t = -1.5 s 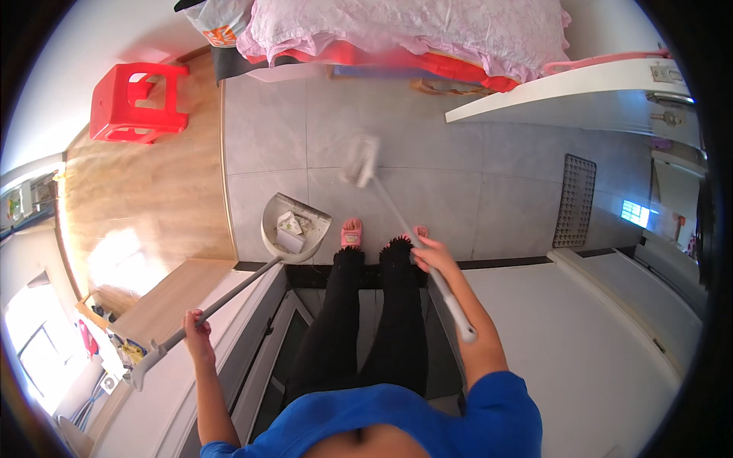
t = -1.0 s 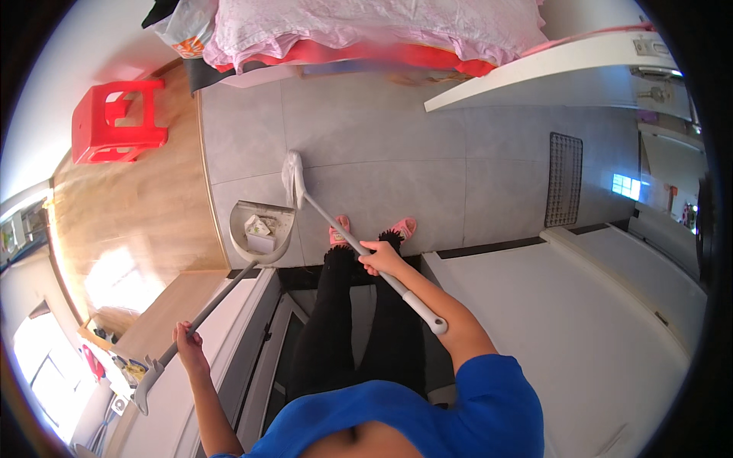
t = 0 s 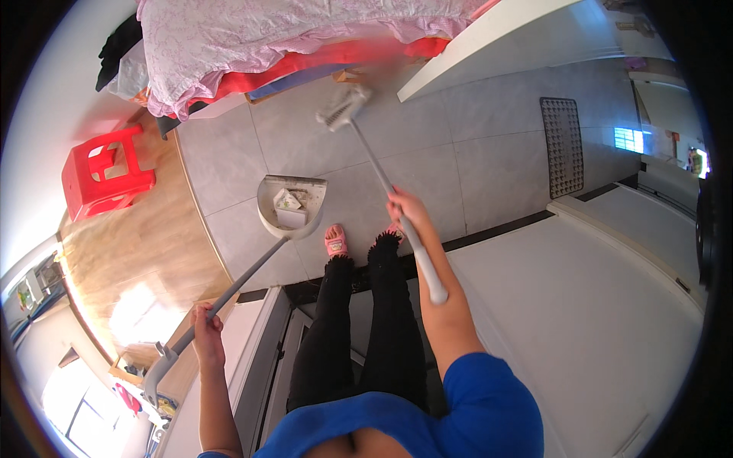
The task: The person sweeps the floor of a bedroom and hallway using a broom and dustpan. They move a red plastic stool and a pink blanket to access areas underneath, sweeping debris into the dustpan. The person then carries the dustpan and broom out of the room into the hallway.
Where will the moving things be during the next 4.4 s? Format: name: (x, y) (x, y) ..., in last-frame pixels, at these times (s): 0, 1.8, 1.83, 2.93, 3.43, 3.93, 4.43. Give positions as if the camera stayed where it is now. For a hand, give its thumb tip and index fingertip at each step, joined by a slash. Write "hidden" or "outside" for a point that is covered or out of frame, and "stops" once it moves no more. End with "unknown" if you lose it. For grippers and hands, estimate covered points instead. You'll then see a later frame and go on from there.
white broom with grey handle: (374, 164) (306, 166) (308, 166) (509, 182) (416, 222) (416, 224) (428, 252)
long-handled white dustpan: (291, 207) (291, 217) (292, 217) (364, 183) (363, 173) (361, 175) (354, 176)
clear plastic wrap: (345, 106) (265, 121) (269, 120) (492, 121) (404, 159) (401, 157) (400, 173)
left hand: (197, 308)/(206, 310) (225, 320)/(233, 324) (227, 319)/(234, 323) (362, 225)/(357, 229) (371, 206)/(363, 213) (352, 210)/(344, 209) (319, 217)/(316, 218)
right hand: (388, 196)/(384, 188) (325, 190)/(321, 187) (329, 191)/(327, 186) (507, 221)/(511, 209) (426, 280)/(428, 259) (424, 278)/(429, 256) (439, 316)/(447, 291)

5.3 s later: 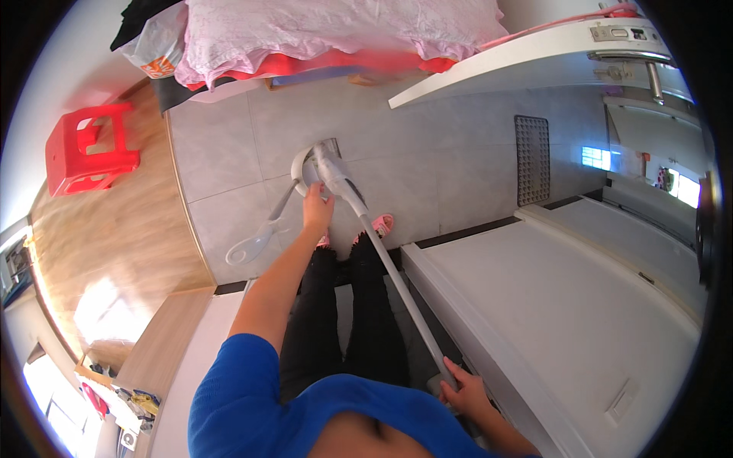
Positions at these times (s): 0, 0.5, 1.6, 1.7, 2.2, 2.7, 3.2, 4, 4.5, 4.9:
white broom with grey handle: (395, 275) (409, 282) (436, 282) (427, 288) (423, 285) (425, 296) (437, 294) (410, 250) (396, 261) (437, 293)
long-handled white dustpan: (314, 167) (314, 167) (314, 167) (314, 167) (314, 167) (314, 167) (314, 167) (314, 167) (319, 179) (337, 178)
clear plastic wrap: (330, 172) (348, 173) (344, 168) (342, 170) (358, 173) (332, 164) (330, 174) (325, 166) (325, 181) (344, 195)
left hand: (328, 197)/(323, 188) (331, 181)/(327, 180) (314, 148)/(309, 148) (322, 143)/(318, 141) (371, 174)/(371, 167) (335, 145)/(334, 145) (327, 172)/(323, 167) (279, 232)/(252, 212) (289, 235)/(285, 235) (294, 255)/(295, 257)
right hand: (443, 384)/(445, 358) (451, 386)/(457, 363) (496, 393)/(501, 372) (495, 395)/(499, 379) (490, 390)/(492, 368) (487, 394)/(486, 376) (476, 390)/(482, 367) (436, 335)/(441, 315) (416, 314)/(418, 294) (458, 374)/(467, 351)

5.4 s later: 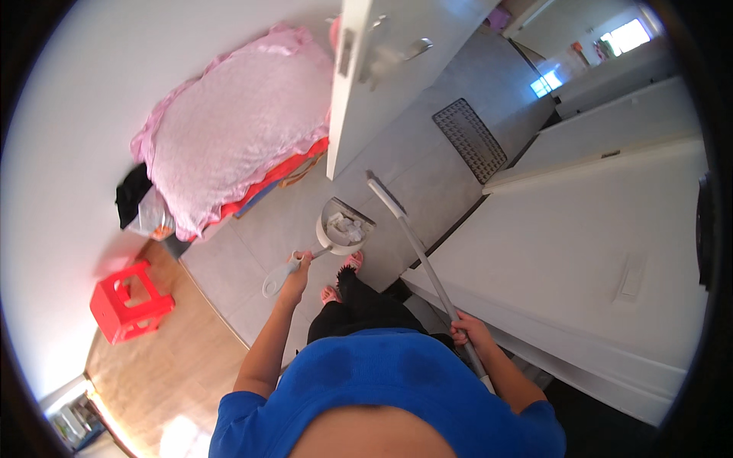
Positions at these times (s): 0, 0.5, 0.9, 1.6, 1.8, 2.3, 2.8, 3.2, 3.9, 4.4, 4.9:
white broom with grey handle: (425, 261) (468, 250) (501, 198) (533, 108) (544, 96) (559, 77) (533, 44) (502, 11) outside outside outside
long-handled white dustpan: (345, 227) (387, 199) (417, 161) (466, 98) (479, 86) (502, 68) (468, 47) (432, 24) outside outside outside
clear plastic wrap: (347, 227) (400, 191) (438, 145) (488, 78) (500, 68) (518, 54) (481, 30) (442, 6) outside outside outside
left hand: (309, 254)/(311, 260) (371, 183)/(364, 192) (422, 130)/(415, 134) (475, 48)/(471, 49) (493, 42)/(489, 42) (507, 28)/(506, 29) (472, 14)/(473, 18) outside outside outside outside
right hand: (455, 323)/(452, 311) (473, 279)/(473, 284) (506, 213)/(508, 215) (540, 113)/(541, 113) (551, 102)/(551, 102) (562, 79)/(564, 80) (537, 43)/(536, 43) (513, 9)/(513, 10) outside outside outside

